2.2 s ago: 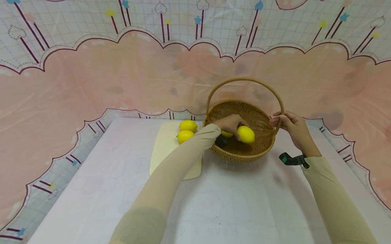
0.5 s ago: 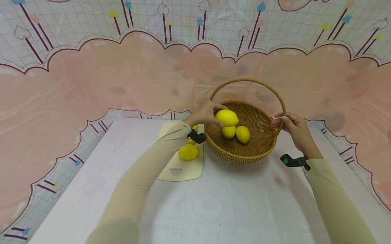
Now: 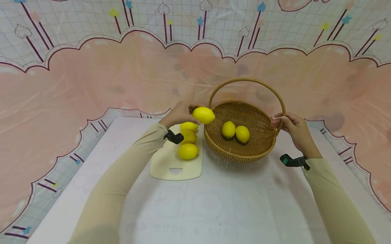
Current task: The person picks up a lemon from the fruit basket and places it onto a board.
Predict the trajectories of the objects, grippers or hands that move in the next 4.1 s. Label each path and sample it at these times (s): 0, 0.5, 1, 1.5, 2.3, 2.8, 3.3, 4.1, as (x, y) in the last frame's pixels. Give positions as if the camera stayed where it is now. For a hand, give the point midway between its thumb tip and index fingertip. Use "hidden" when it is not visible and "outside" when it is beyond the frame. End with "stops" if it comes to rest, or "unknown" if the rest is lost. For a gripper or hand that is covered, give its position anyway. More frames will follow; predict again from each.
yellow lemon: (203, 115) (181, 115) (171, 119) (169, 124) (170, 126) stops
left hand: (199, 116) (178, 115) (167, 119) (165, 124) (165, 125) stops

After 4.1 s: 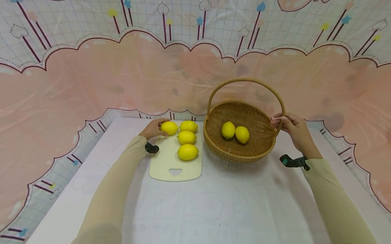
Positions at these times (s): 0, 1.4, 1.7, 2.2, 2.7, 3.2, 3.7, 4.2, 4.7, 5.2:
left hand: (166, 127) (166, 128) (166, 127) (166, 126) (169, 113) (190, 115) (222, 118) (239, 118) (242, 125) (240, 129)

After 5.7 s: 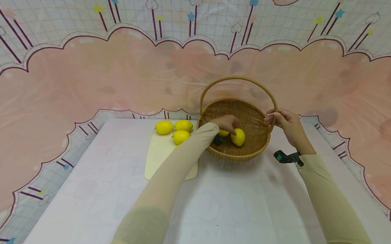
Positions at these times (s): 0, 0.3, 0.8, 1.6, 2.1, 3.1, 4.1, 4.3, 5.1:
yellow lemon: (238, 137) (237, 139) (236, 142) (235, 142) (237, 145) (237, 145) (245, 132) (246, 126) (233, 116)
left hand: (235, 132) (233, 135) (233, 139) (231, 140) (230, 143) (230, 144) (238, 133) (240, 127) (227, 116)

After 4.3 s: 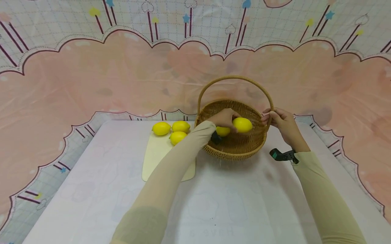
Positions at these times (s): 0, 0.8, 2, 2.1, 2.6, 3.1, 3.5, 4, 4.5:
yellow lemon: (242, 125) (229, 115) (164, 129) (162, 130) (155, 137) (156, 140) stops
left hand: (236, 126) (224, 116) (160, 130) (157, 132) (150, 137) (150, 141) stops

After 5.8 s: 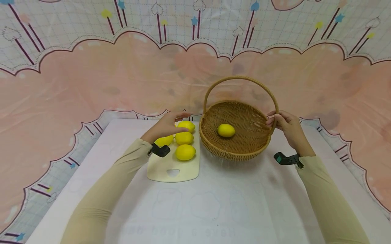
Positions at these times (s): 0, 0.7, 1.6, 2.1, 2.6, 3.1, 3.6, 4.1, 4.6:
yellow lemon: (226, 130) (226, 130) (227, 131) (227, 131) (226, 137) (226, 140) (227, 142) (229, 140) (235, 129)
left hand: (187, 122) (222, 116) (226, 124) (223, 128) (221, 136) (220, 141) (221, 141) (224, 139) (230, 129)

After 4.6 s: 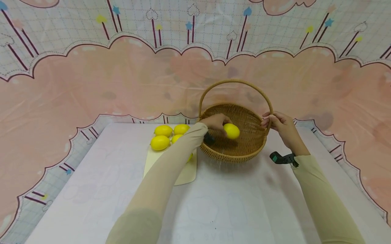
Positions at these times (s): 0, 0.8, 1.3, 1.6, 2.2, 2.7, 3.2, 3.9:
yellow lemon: (231, 131) (227, 118) (209, 125) (194, 128) (169, 138) (159, 148) (159, 153) hidden
left hand: (226, 131) (222, 118) (205, 125) (189, 128) (163, 139) (153, 148) (153, 153) unknown
right hand: (260, 115) (259, 123) (259, 126) (259, 127) (259, 125) stops

